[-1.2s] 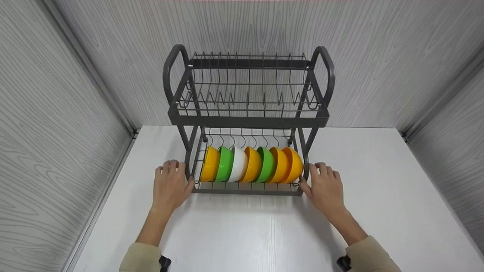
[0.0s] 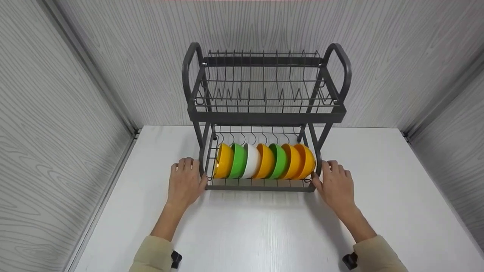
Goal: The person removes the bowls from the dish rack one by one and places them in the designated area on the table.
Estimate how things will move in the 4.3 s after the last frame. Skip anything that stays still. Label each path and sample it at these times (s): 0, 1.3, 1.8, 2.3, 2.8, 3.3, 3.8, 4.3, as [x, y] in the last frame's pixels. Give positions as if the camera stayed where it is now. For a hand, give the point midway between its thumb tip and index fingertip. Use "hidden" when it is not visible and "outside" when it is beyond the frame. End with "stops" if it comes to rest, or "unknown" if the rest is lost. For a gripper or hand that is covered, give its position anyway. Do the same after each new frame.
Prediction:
right hand: [315, 166] [320, 167] [324, 168] [318, 165] [310, 162] [304, 162] [299, 161] [297, 160]

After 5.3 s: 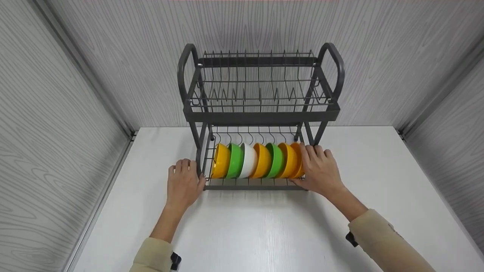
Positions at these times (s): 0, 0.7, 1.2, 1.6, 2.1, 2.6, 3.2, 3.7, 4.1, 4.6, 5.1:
orange bowl: [299, 160] [300, 160] [300, 160] [299, 160] [297, 159] [297, 159] [297, 156] [297, 154] [297, 152] [298, 149] [300, 146]
right hand: [291, 157] [292, 157] [292, 157] [291, 156] [291, 156] [291, 156] [291, 154] [290, 150] [289, 147] [291, 143] [293, 139]

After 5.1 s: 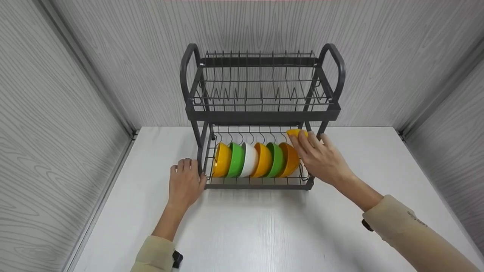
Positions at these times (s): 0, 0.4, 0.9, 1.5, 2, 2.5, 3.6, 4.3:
orange bowl: [300, 145] [302, 146] [305, 148] [308, 155] [310, 162] [310, 172] [305, 196] [303, 204]
right hand: [293, 138] [300, 140] [304, 145] [307, 153] [310, 162] [310, 172] [307, 195] [305, 203]

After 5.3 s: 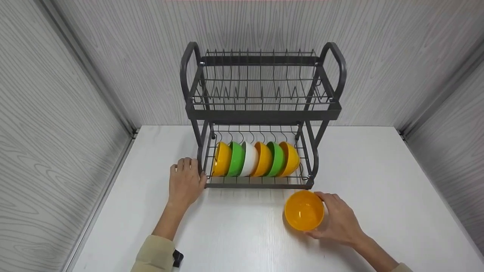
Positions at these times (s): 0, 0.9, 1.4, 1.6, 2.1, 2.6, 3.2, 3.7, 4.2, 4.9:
right hand: [305, 208] [305, 211] [310, 211] [312, 212] [313, 213] [313, 214] [314, 213] [315, 206] [313, 195] [303, 180]

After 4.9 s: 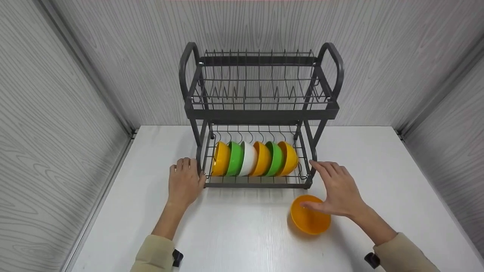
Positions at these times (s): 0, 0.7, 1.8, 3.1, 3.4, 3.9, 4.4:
right hand: [301, 179] [292, 166] [283, 158] [278, 155] stops

